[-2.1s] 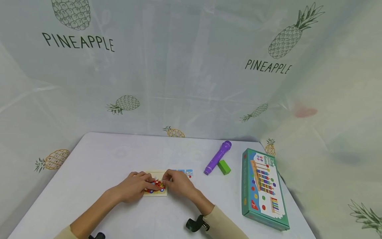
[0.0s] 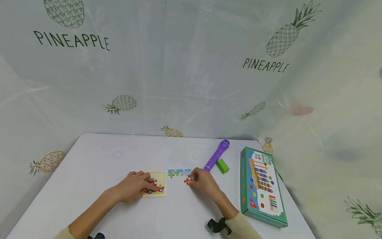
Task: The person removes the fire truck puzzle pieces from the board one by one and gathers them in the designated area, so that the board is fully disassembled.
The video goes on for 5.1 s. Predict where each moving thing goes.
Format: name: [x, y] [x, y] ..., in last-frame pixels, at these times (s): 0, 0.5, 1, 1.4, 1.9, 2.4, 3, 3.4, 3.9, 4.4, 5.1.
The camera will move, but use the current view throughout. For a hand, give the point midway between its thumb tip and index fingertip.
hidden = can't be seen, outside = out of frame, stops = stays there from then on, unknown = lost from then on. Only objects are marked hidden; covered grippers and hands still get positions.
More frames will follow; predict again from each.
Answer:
right hand: [191, 184] [191, 182] [191, 182] [191, 183] [191, 183] [182, 180] [154, 184] stops

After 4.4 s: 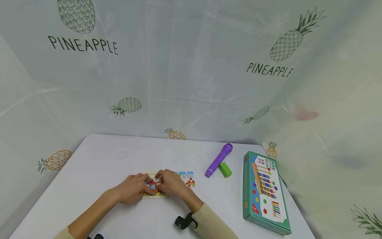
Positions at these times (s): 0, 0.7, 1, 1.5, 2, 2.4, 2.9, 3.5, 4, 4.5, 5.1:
red and blue puzzle piece with truck window: [154, 185] [154, 184] [153, 184] [154, 184] [155, 184] [164, 180] [183, 182] stops
right hand: [155, 185] [155, 185] [155, 184] [154, 182] [155, 181] [164, 176] [183, 179] [183, 182] [183, 183] [184, 187] [184, 188]

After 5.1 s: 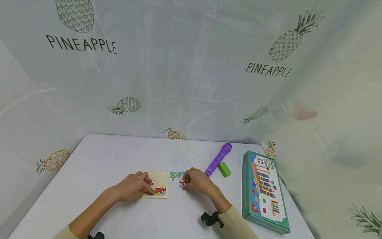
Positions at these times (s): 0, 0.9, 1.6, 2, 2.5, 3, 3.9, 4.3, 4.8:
left hand: [149, 194] [149, 193] [148, 186] stops
right hand: [183, 188] [183, 188] [179, 185] [162, 186] [148, 189] [148, 188] [147, 187] [146, 186] [155, 182]

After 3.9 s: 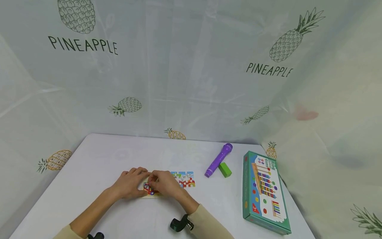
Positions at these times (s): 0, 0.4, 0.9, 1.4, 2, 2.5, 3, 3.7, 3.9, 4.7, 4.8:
puzzle piece with truck cab front: [147, 185] [147, 185] [154, 184] [171, 180] [174, 183] [174, 183] [174, 183] [174, 182] [174, 182] hidden hidden
right hand: [148, 186] [147, 186] [155, 182] [173, 180] [175, 184] [175, 187] [175, 188] [175, 187] [174, 186] [163, 194] [162, 194]

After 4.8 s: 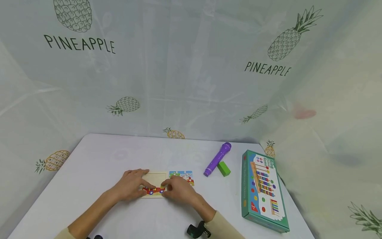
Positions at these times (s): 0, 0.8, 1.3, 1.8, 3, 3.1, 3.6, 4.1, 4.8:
corner puzzle piece with rear wheel: [162, 191] [162, 191] [161, 189] [162, 190] [191, 193] stops
right hand: [161, 193] [161, 192] [162, 190] [162, 190] [192, 192] [193, 192] [193, 192] [192, 196] [191, 197]

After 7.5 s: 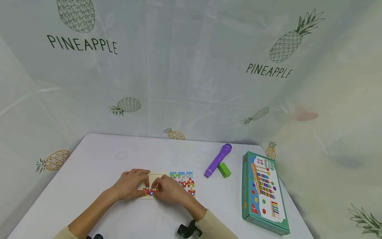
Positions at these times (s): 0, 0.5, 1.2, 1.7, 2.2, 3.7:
edge puzzle piece with front wheel: [153, 193] [153, 192] [153, 192] [154, 192] [166, 187] [182, 193]
right hand: [153, 195] [153, 194] [153, 193] [154, 192] [167, 188] [182, 194]

